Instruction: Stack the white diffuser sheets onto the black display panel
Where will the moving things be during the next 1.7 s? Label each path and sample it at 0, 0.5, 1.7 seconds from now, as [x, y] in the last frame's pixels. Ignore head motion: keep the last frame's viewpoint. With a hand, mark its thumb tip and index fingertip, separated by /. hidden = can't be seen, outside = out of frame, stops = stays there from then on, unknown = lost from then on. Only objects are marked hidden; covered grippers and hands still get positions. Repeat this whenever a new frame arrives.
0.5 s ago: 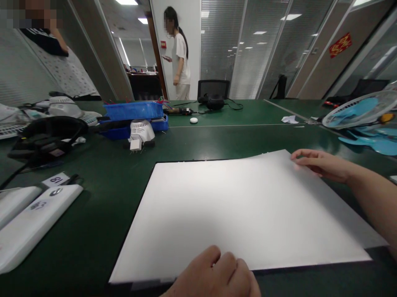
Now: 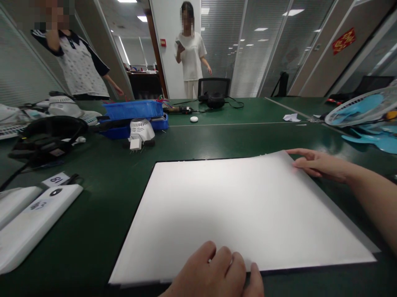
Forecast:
translucent white diffuser sheet: [234, 210] [230, 210] [224, 210]
left hand: [241, 268]/[254, 265] [233, 259]/[240, 261] [239, 258]/[245, 259]
right hand: [289, 163]/[283, 156] [283, 168]/[288, 167] [282, 165]/[276, 157]

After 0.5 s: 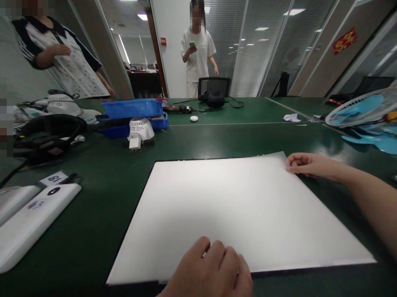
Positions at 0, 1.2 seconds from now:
right hand: [284, 169]/[288, 168] [282, 166]/[276, 158]

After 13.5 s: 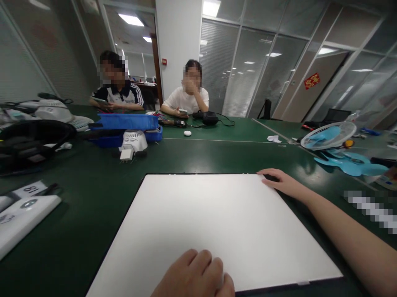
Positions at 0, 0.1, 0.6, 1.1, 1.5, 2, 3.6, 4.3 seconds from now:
translucent white diffuser sheet: [210, 224] [211, 225] [214, 225] [212, 225] [209, 223] [219, 224] stops
black display panel with white face: [210, 227] [210, 227] [210, 227] [210, 227] [210, 227] [210, 227] [210, 227] [222, 232]
left hand: [221, 277]/[225, 277] [221, 277]/[226, 277] [220, 277]/[227, 279] [222, 276]/[225, 275] [224, 279]/[228, 274] [220, 286]/[226, 278] outside/[227, 283] [127, 223]/[122, 204]
right hand: [262, 180]/[257, 175] [262, 180]/[257, 175] [262, 180]/[257, 175] [262, 180]/[258, 175] [262, 180]/[258, 175] [262, 180]/[259, 175] [262, 177]/[260, 173] [299, 216]/[292, 204]

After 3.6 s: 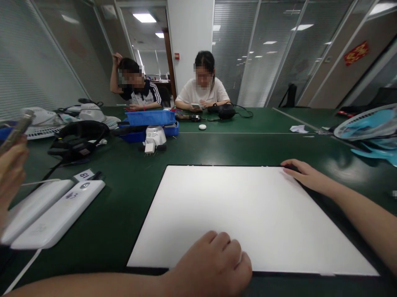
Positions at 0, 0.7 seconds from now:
left hand: [242, 277]/[244, 261] [156, 203]/[150, 189]
right hand: [282, 169]/[280, 166] [326, 211]/[318, 198]

